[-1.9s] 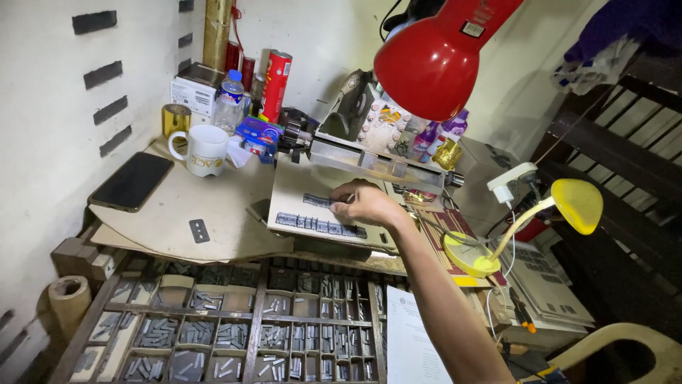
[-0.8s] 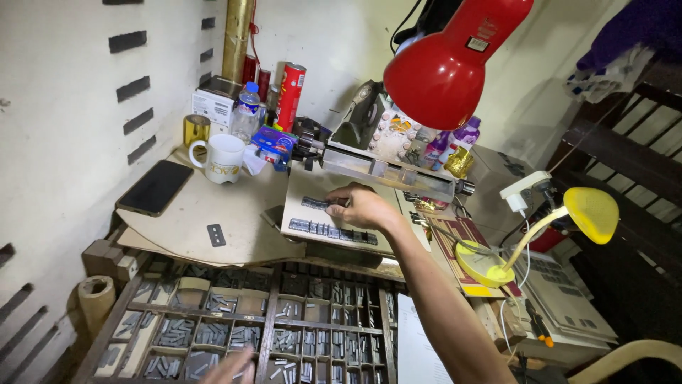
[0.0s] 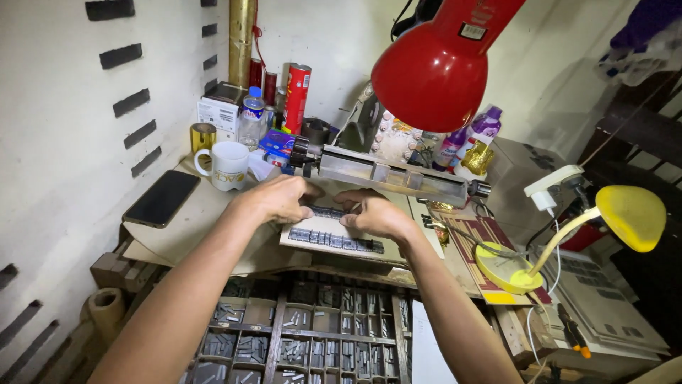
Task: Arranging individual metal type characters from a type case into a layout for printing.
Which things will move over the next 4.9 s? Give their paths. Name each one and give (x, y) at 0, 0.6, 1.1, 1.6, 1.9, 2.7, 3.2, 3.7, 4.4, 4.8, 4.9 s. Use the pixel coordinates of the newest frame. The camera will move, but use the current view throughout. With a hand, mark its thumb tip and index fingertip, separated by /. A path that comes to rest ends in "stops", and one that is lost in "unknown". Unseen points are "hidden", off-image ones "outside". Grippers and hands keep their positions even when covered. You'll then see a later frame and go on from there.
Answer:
short row of metal type: (325, 212) (331, 214) (331, 213) (327, 217) (323, 216) (328, 216) (333, 219) (335, 215) (339, 223) (324, 222) (324, 222)
left hand: (313, 224)/(314, 209) (320, 212)/(327, 209) (315, 220)/(323, 211) (309, 217)/(319, 209) (307, 216)/(316, 210) (325, 217)/(328, 213) (326, 217)/(331, 213) (330, 217)/(333, 211) (332, 224)/(330, 212) unknown
right hand: (343, 222)/(337, 207) (343, 221)/(337, 212) (350, 217)/(339, 202) (343, 233)/(339, 211) (338, 223)/(334, 216) (335, 219)/(331, 215) (342, 230)/(342, 221) (337, 222)/(337, 216) (341, 228)/(335, 205) (386, 227)/(373, 204) (422, 266)/(412, 246)

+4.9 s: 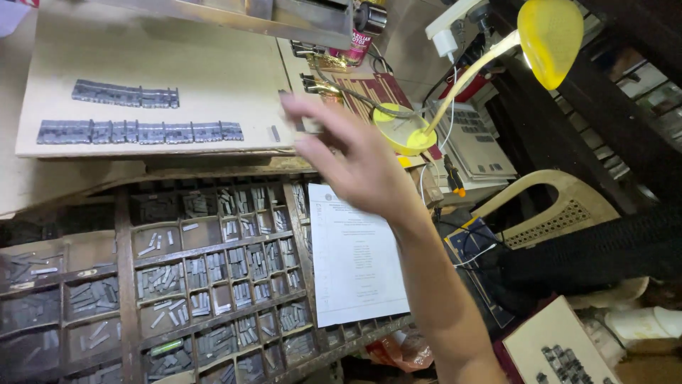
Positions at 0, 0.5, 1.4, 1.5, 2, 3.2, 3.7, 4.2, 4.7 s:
right hand: (295, 151)/(278, 123) (275, 356)/(279, 366) (44, 324)/(40, 315) (2, 292)/(1, 283) outside outside outside outside outside

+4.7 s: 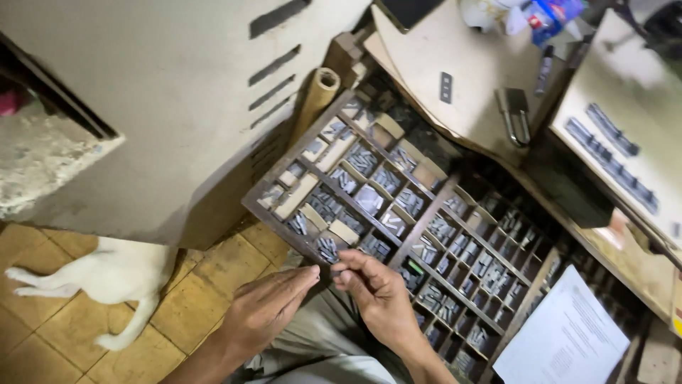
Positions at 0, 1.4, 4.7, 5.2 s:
small metal type piece: (317, 273) (426, 313) hidden hidden
thin metal spacer: hidden hidden outside (667, 159)
left hand: (313, 286)/(315, 273) (412, 328)/(427, 313) unknown
right hand: (344, 277)/(337, 255) (484, 296)/(480, 295) outside (646, 169)/(647, 157)

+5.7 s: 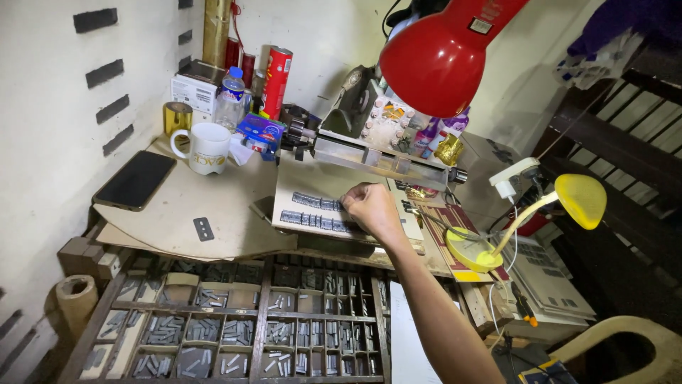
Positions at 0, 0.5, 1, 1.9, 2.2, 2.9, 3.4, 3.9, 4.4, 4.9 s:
small metal type piece: hidden hidden (247, 374) outside outside outside stops
left hand: outside/(286, 365) outside outside outside outside outside stops
right hand: (343, 206)/(341, 207) (390, 220)/(382, 223) (263, 368)/outside outside outside (360, 381)/(348, 367) (351, 378)/(348, 370) (356, 379)/(350, 367) (367, 376)/(353, 365) (362, 378)/(351, 367)

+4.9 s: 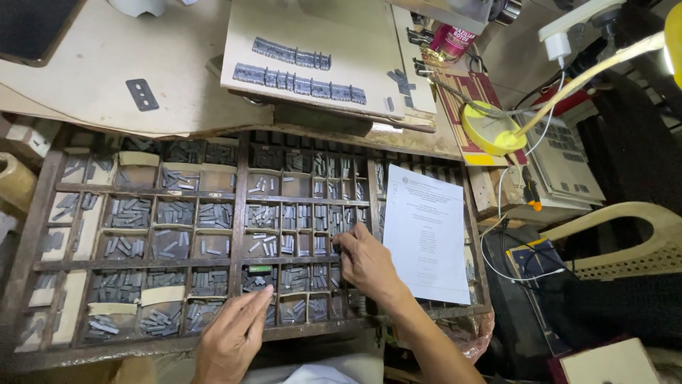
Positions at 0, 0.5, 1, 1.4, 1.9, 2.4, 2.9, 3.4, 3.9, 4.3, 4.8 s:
small metal type piece: (270, 288) (270, 289) (271, 288) (265, 290) (301, 306) (311, 316) hidden hidden hidden hidden hidden
small metal type piece: hidden hidden hidden (344, 260) (338, 296) (333, 304) (257, 291) hidden hidden hidden hidden
small metal type piece: hidden hidden hidden hidden hidden hidden hidden hidden (151, 173) (229, 257) (242, 263)
left hand: (267, 310)/(268, 287) (266, 310)/(269, 287) (267, 308)/(268, 288) (264, 309)/(264, 291) (304, 320)/(300, 303) (310, 328)/(307, 312) (248, 327)/(251, 300) (173, 297)/(171, 276) (164, 298)/(163, 278) (174, 299)/(167, 277) (200, 298)/(192, 283)
right hand: (348, 251)/(338, 241) (342, 253)/(334, 240) (344, 261)/(334, 255) (344, 268)/(338, 262) (347, 297)/(342, 290) (338, 301)/(338, 309) (266, 291)/(257, 301) (121, 172)/(136, 187) (135, 173)/(146, 182) (230, 260)/(232, 257) (247, 263)/(243, 264)

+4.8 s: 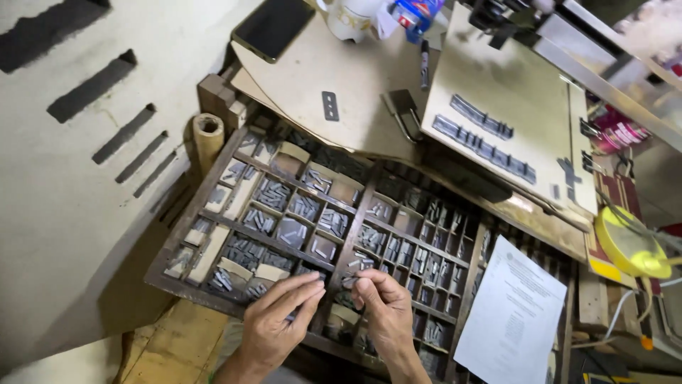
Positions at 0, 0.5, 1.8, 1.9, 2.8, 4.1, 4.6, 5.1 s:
small metal type piece: (355, 277) (353, 299) hidden hidden hidden hidden hidden hidden
small metal type piece: hidden hidden (377, 331) (381, 331) (379, 345) hidden hidden hidden
left hand: (321, 297)/(323, 282) (344, 309)/(347, 294) (341, 330)/(339, 307) (343, 331)/(344, 309) (373, 354)/(379, 331) unknown
right hand: (361, 280)/(354, 278) (361, 306)/(352, 298) (388, 347)/(381, 334) (394, 345)/(387, 336) (390, 357)/(383, 340) (520, 148)/(517, 147) (521, 156)/(518, 137) (502, 154)/(501, 134)

